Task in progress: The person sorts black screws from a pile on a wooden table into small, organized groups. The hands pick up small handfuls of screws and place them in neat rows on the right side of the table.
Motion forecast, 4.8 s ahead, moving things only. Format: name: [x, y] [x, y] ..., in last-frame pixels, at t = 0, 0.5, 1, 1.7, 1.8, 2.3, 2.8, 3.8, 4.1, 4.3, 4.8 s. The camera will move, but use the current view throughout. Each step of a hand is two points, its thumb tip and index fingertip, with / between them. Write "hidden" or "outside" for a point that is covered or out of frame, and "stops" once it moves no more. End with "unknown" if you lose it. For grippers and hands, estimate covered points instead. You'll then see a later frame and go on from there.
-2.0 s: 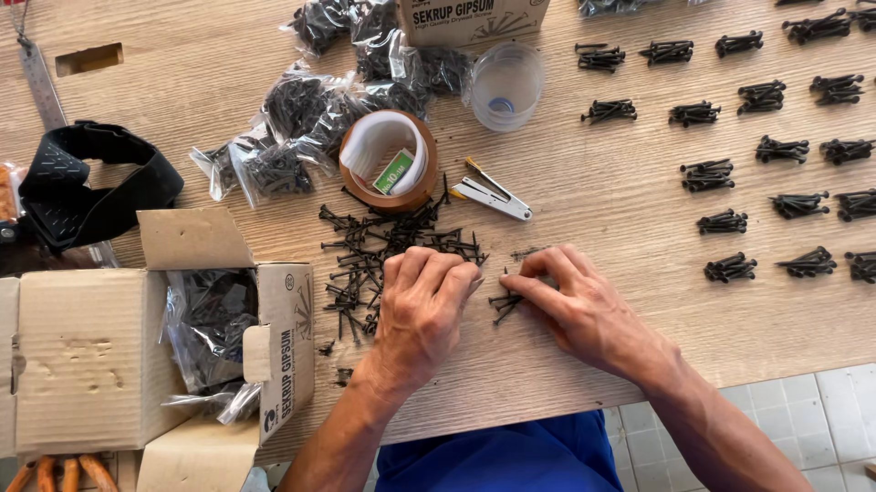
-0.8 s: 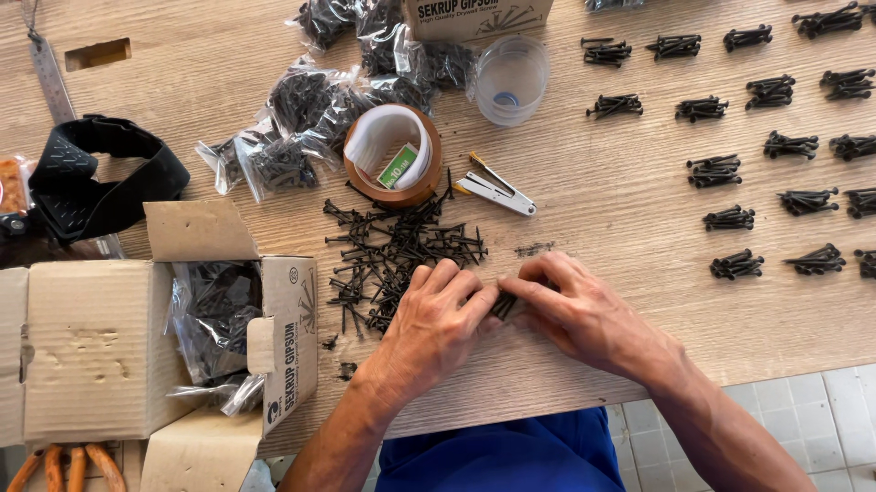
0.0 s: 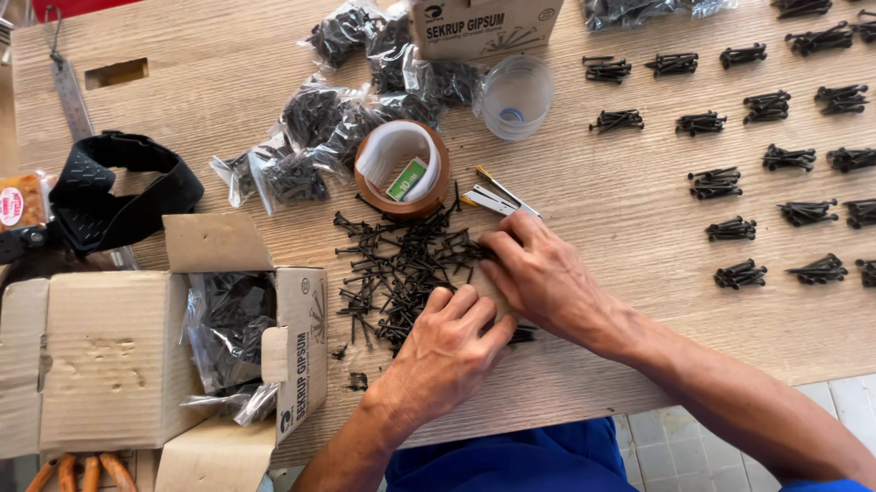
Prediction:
bunch of black screws: [520, 333] [518, 335] [520, 337] [522, 333] [523, 334] [524, 334] [522, 338] [523, 340] [528, 342] [532, 342] [538, 333]
left hand: [502, 333]/[501, 327] [499, 330]/[499, 321] [498, 331]/[502, 323] [502, 327]/[508, 319] [502, 330]/[506, 324] [500, 329]/[507, 319] [498, 332]/[505, 323] [498, 330]/[505, 324] [505, 336]/[513, 327] [511, 336]/[518, 326] [523, 331]/[533, 311]
right hand: [484, 261]/[482, 240] [521, 248]/[523, 240] [534, 263]/[533, 252] [540, 294]/[533, 269] [543, 295]/[547, 277] [550, 289]/[553, 277] [526, 250]/[521, 240] [570, 247]/[560, 239] [583, 272]/[546, 255] [559, 302]/[542, 270] [544, 343]/[531, 319]

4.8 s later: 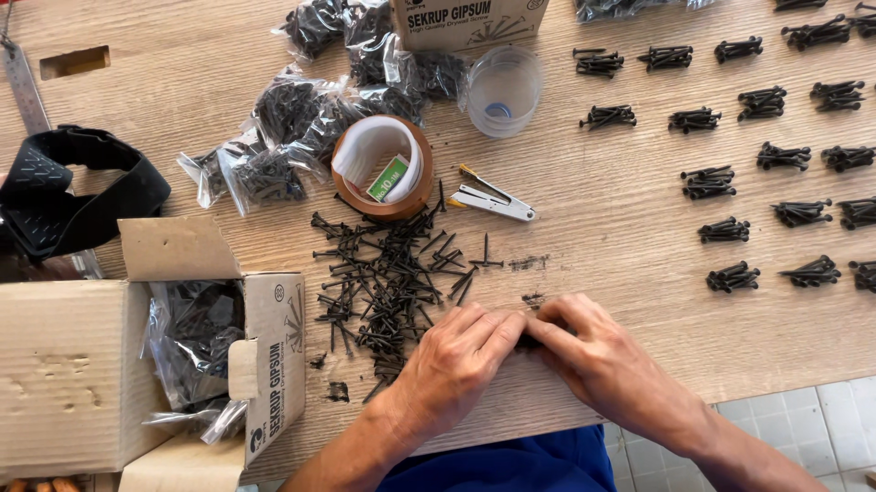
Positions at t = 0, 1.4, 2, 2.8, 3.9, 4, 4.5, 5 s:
bunch of black screws: [527, 339] [624, 171] stops
bunch of black screws: hidden hidden hidden hidden [503, 304] [505, 305] [503, 310] [522, 339]
left hand: [511, 339]/[522, 317] [603, 198]/[624, 127] [583, 196]/[585, 136] [467, 291]/[458, 293] [483, 308]/[494, 302] [491, 308]/[500, 292] [487, 314]/[492, 305] [505, 342]/[506, 344]
right hand: [534, 349]/[520, 324] [624, 190]/[625, 162] [624, 201]/[623, 145] [515, 269]/[500, 260] [524, 272]/[515, 248] [512, 296]/[495, 269] [537, 304]/[497, 250] [455, 267]/[450, 258]

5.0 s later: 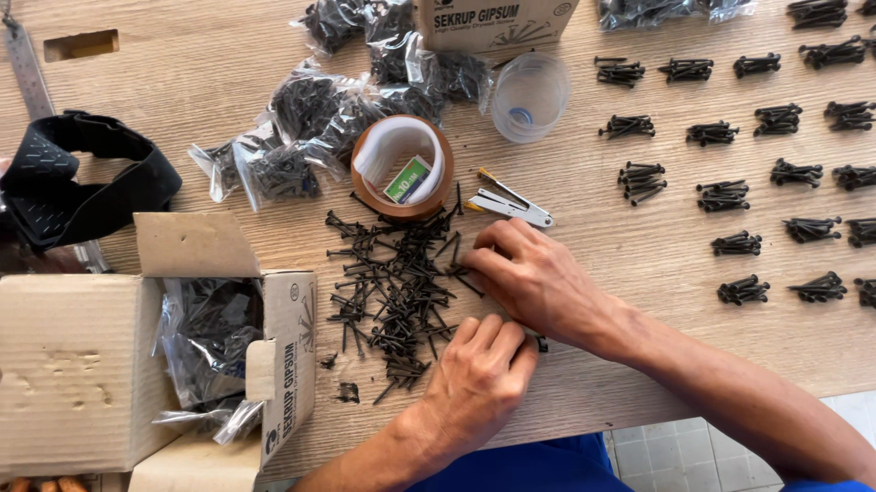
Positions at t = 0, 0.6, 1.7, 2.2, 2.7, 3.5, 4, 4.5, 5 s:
bunch of black screws: [538, 344] [538, 344] [541, 352] [527, 333] [529, 333] [536, 335] [582, 313] [654, 240] [655, 240]
left hand: [521, 347]/[522, 349] [521, 344]/[526, 342] [524, 351]/[521, 361] [532, 338]/[514, 293] [512, 355]/[517, 312] [522, 346]/[525, 323] [567, 314]/[571, 311] [644, 255]/[638, 233] [638, 264]/[638, 223]
right hand: [472, 270]/[467, 261] [511, 285]/[502, 265] [475, 285]/[474, 274] [541, 352]/[521, 315] [541, 351]/[529, 314] [548, 358]/[537, 313] [607, 332]/[584, 298] [667, 253]/[657, 223] [668, 256]/[666, 217]

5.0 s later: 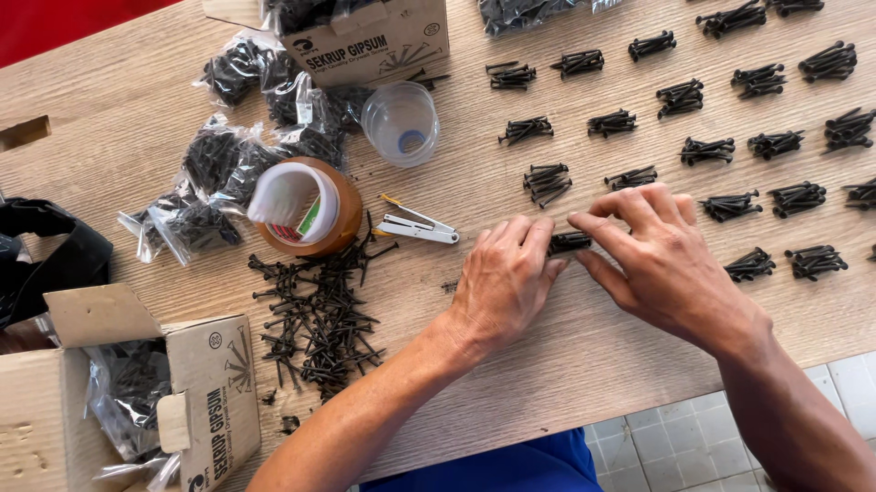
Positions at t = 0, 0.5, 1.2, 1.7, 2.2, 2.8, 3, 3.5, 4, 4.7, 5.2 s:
bunch of black screws: hidden hidden [408, 335] [424, 327] [414, 338] [413, 359] [415, 357] [417, 355] [414, 357] [446, 387] [440, 380]
left hand: [561, 267]/[552, 226] [360, 311]/[353, 278] [370, 367]/[365, 340] [389, 355]/[371, 337] [373, 348]/[366, 350] [387, 339]/[380, 337] [386, 340]/[381, 337] [362, 354]/[377, 353] [420, 377]/[400, 350] [420, 398]/[432, 383] [419, 391]/[425, 374]
right hand: [579, 257]/[572, 219] [472, 319]/[454, 304] [415, 337]/[414, 322] [433, 333]/[421, 313] [436, 334]/[414, 328] [434, 358]/[411, 344] [431, 355]/[411, 339] [431, 360]/[413, 338] [423, 361]/[415, 345] [375, 349]/[355, 336] [443, 307]/[429, 281]

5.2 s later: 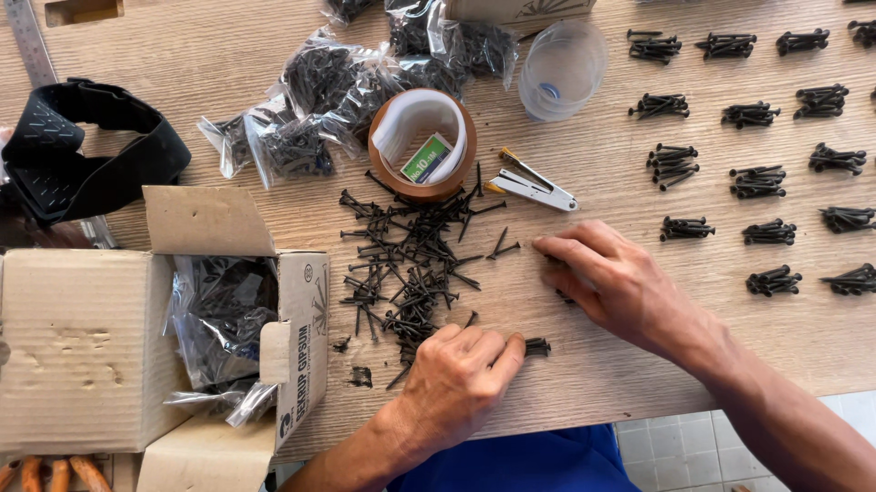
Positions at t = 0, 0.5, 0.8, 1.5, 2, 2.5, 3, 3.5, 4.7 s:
bunch of black screws: [534, 347] [535, 347] [535, 348] [534, 349] [535, 350] [534, 351] [534, 350] [532, 344] [679, 289]
left hand: [509, 355]/[516, 339] [505, 359]/[516, 341] [506, 359]/[516, 341] [503, 357]/[513, 344] [507, 361]/[514, 344] [506, 361]/[513, 346] [505, 361]/[514, 346] [509, 347]/[513, 336] [657, 290]/[658, 285]
right hand: [548, 273]/[538, 244] [518, 257]/[492, 248] [516, 258]/[502, 254] [521, 223]/[488, 214] [523, 226]/[491, 219] [508, 217]/[502, 224] [509, 214]/[499, 215] [523, 284]/[503, 275] [693, 305]/[674, 275]

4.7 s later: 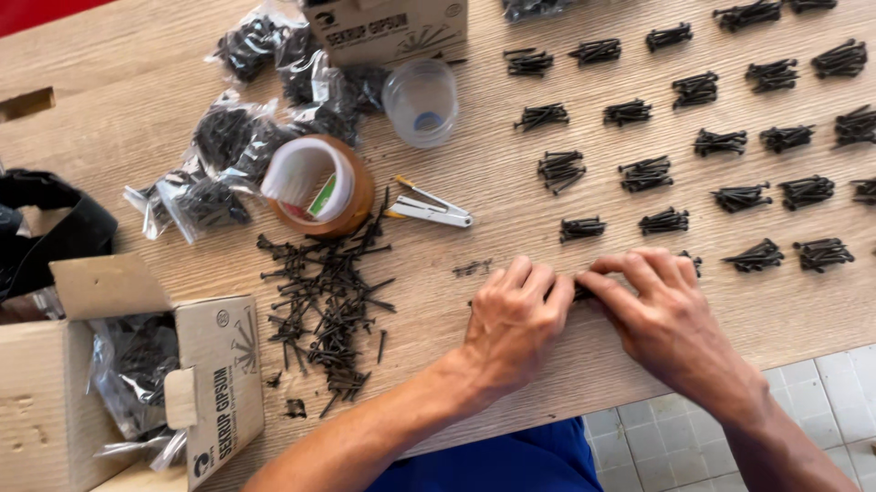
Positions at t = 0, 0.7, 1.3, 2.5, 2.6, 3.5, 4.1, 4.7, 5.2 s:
bunch of black screws: [582, 290] [599, 276] stops
bunch of black screws: hidden hidden hidden [427, 312] [429, 311] [437, 312] [434, 311] [434, 311] [443, 325]
left hand: [559, 293]/[561, 289] [589, 289]/[572, 273] [473, 314]/[468, 287] [398, 359]/[386, 355] [388, 365]/[391, 363] [392, 379]/[407, 357] [413, 382]/[426, 365] [410, 376]/[424, 360] [385, 393]/[401, 368]
right hand: [603, 303]/[579, 276] [606, 294]/[598, 258] [514, 336]/[493, 318] [443, 329]/[444, 316] [446, 330]/[445, 312] [455, 323]/[431, 311] [443, 318]/[429, 295] [444, 321]/[432, 296] [462, 335]/[443, 318]

